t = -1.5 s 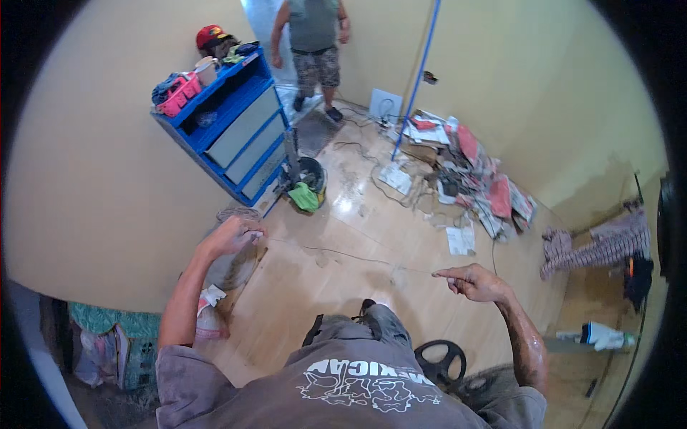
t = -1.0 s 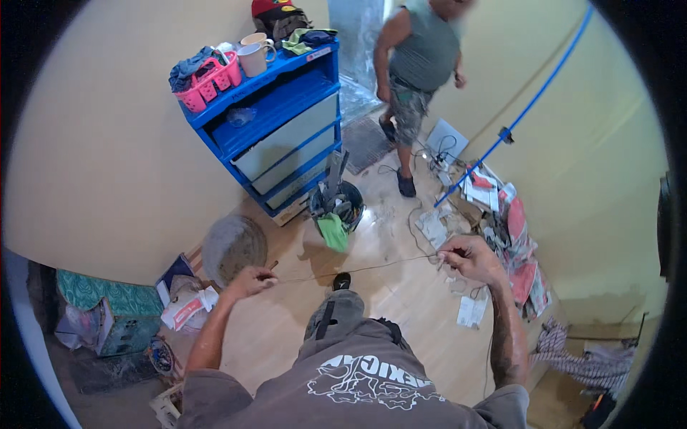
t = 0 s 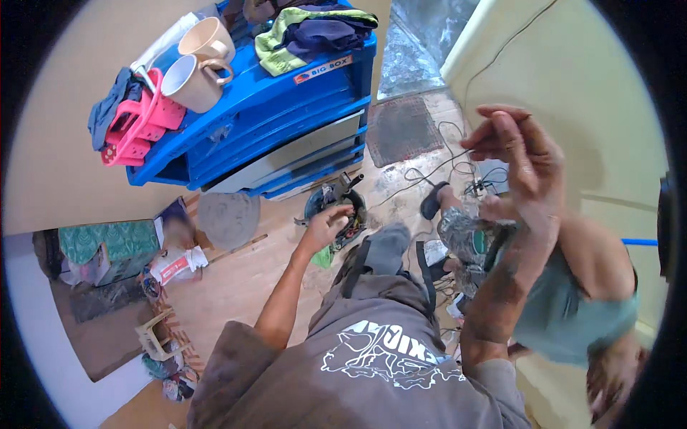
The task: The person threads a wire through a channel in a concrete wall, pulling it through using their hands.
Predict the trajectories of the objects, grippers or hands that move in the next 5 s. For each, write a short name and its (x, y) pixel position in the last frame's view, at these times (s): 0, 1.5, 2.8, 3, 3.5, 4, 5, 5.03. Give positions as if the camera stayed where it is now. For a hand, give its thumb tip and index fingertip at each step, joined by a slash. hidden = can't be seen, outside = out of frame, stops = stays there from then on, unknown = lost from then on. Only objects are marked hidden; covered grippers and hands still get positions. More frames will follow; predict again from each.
thin metal wire strand: (413, 184) outside hidden hidden outside outside hidden hidden
left hand: (349, 218)/(352, 208) outside outside outside outside outside outside outside
right hand: (503, 113)/(484, 110) outside outside outside outside stops

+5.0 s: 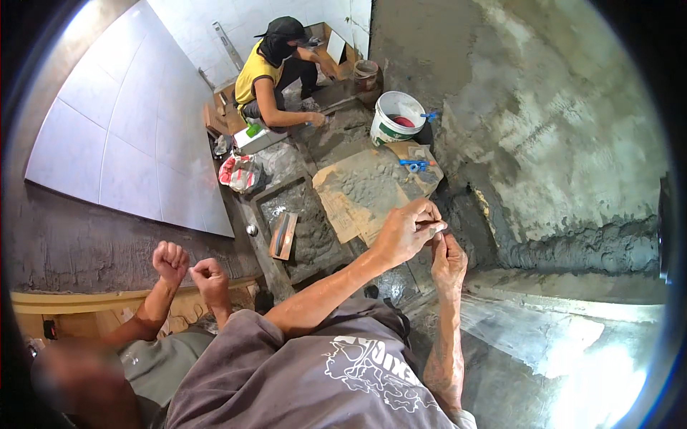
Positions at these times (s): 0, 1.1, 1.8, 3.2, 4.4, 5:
thin metal wire strand: hidden (451, 238) (476, 230) (505, 219) (541, 181) (553, 188)
coil of rusty tie wire: hidden hidden hidden (460, 210) (476, 225) (490, 233)
left hand: (441, 223)/(437, 220) (474, 209)/(469, 222) (492, 208)/(486, 216) (454, 219)/(458, 193) (482, 215)/(486, 221) (496, 222)/(499, 228)
right hand: (439, 234)/(431, 235) (459, 240)/(445, 250) (471, 232)/(463, 227) (571, 207)/(559, 201) (537, 186)/(523, 195) (550, 190)/(536, 199)

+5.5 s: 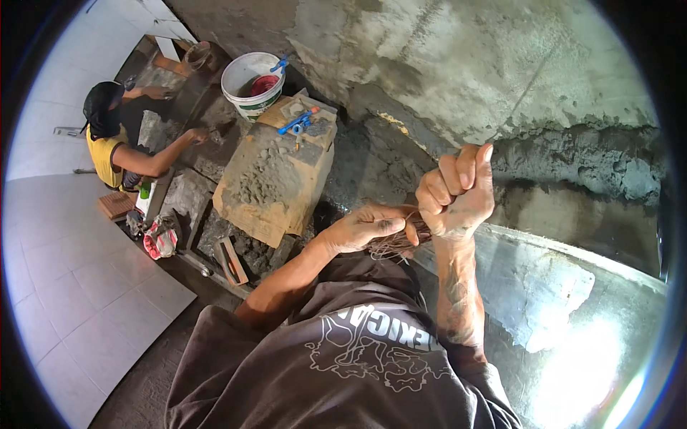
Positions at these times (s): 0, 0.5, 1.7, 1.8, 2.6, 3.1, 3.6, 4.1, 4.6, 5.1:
thin metal wire strand: (497, 131) (501, 125) (367, 69) (379, 66) (453, 66) (475, 131) (320, 223) (348, 193) (343, 197) (293, 182)
coil of rusty tie wire: (395, 242) (406, 213) (351, 224) (356, 220) (368, 197) (319, 180) (226, 164) (249, 182) (251, 169) (256, 158)
left hand: (402, 219)/(412, 237) (404, 214)/(406, 231) (356, 218)/(359, 195) (357, 217)/(361, 192) (357, 183)/(356, 155) (295, 149)/(316, 157) (206, 153)/(218, 146) (225, 146)/(246, 148) (214, 151)/(230, 150) (211, 150)/(261, 120)
right hand: (494, 146)/(467, 179) (489, 151)/(460, 184) (383, 91)/(383, 129) (389, 89)/(389, 129) (450, 90)/(428, 128) (465, 145)/(428, 154) (332, 225)/(331, 220) (280, 205)/(284, 197) (288, 199)/(278, 193) (305, 181)/(291, 185)

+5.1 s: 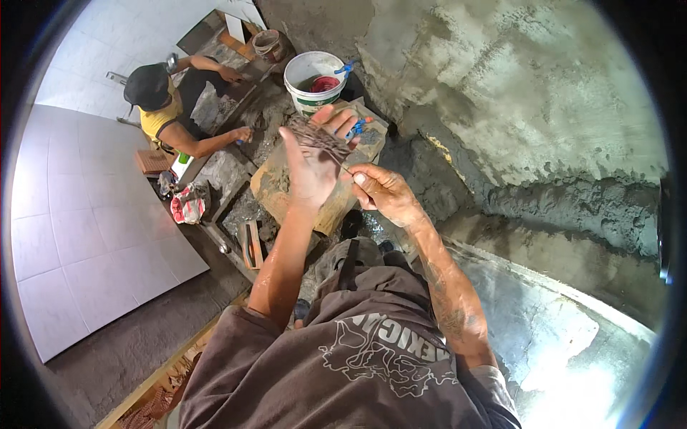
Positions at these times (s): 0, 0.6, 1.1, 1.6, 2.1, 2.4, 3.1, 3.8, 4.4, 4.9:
thin metal wire strand: (348, 172) (400, 142) (435, 203) (403, 240) (386, 194) (384, 191) (395, 191) (296, 189) (301, 151) (325, 152)
coil of rusty tie wire: (319, 142) (330, 134) (289, 190) (255, 213) (260, 203) (267, 213) (259, 227) (253, 164) (274, 117) (274, 134)
left hand: (279, 122)/(330, 109) (345, 143)/(340, 125) (302, 181)/(304, 192) (276, 213)/(276, 212) (269, 203)/(273, 204) (286, 212)/(291, 209) (271, 223)/(280, 222) (270, 164)/(271, 160) (292, 124)/(274, 101) (280, 119)/(282, 112)
right hand: (359, 174)/(343, 174) (409, 144)/(401, 155) (360, 180)/(355, 181) (327, 220)/(323, 220) (328, 203)/(328, 202) (334, 215)/(341, 212) (346, 205)/(343, 203) (313, 205)/(311, 195) (313, 162)/(310, 156) (337, 159)/(330, 156)

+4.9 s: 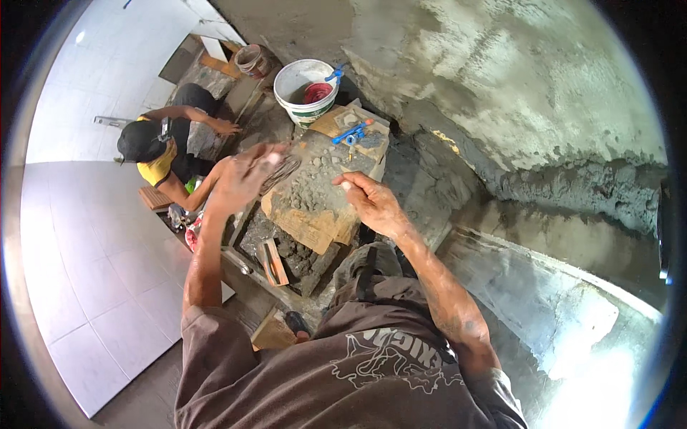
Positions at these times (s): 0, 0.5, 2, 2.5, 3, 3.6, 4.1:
thin metal wire strand: (333, 181) (308, 210) hidden hidden hidden (438, 185) (435, 166)
coil of rusty tie wire: (277, 172) (257, 244) (286, 313) hidden hidden (413, 231) (393, 204)
left hand: (279, 156)/(280, 146) (259, 200)/(271, 226) (311, 310)/(299, 315) (337, 348)/(326, 354) (320, 328)/(313, 335) (412, 240)/(410, 238) (394, 218)/(394, 215)
right hand: (347, 186)/(338, 183) (319, 210)/(314, 214) (400, 237)/(408, 247) (407, 246)/(407, 251) (409, 244)/(412, 246) (441, 190)/(438, 184) (441, 172)/(438, 170)

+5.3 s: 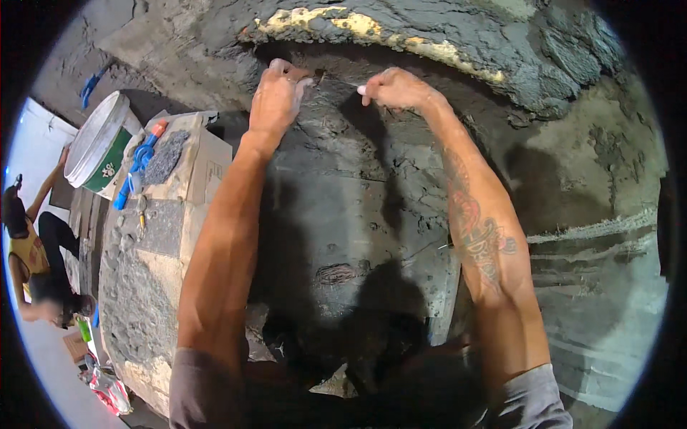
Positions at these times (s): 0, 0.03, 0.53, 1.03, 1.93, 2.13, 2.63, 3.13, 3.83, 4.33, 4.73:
thin metal wire strand: (346, 83) (344, 83) (335, 76) (335, 78) (331, 79) (331, 78) (330, 90) (338, 97) (336, 94) (329, 96) (333, 101)
left hand: (310, 80)/(306, 72) (309, 80)/(304, 72) (314, 75)/(308, 67) (323, 84)/(313, 71) (321, 85)/(310, 74) (320, 85)/(310, 74) (325, 79)/(314, 84) (324, 74)/(326, 79) (340, 78)/(311, 81) (308, 65)/(318, 79) (325, 84)/(300, 78)
right hand: (359, 89)/(367, 99) (357, 90)/(364, 99) (353, 79)/(357, 83) (352, 79)/(354, 76) (344, 79)/(345, 76) (343, 78)/(343, 77) (339, 88)/(338, 85) (348, 106)/(343, 99) stops

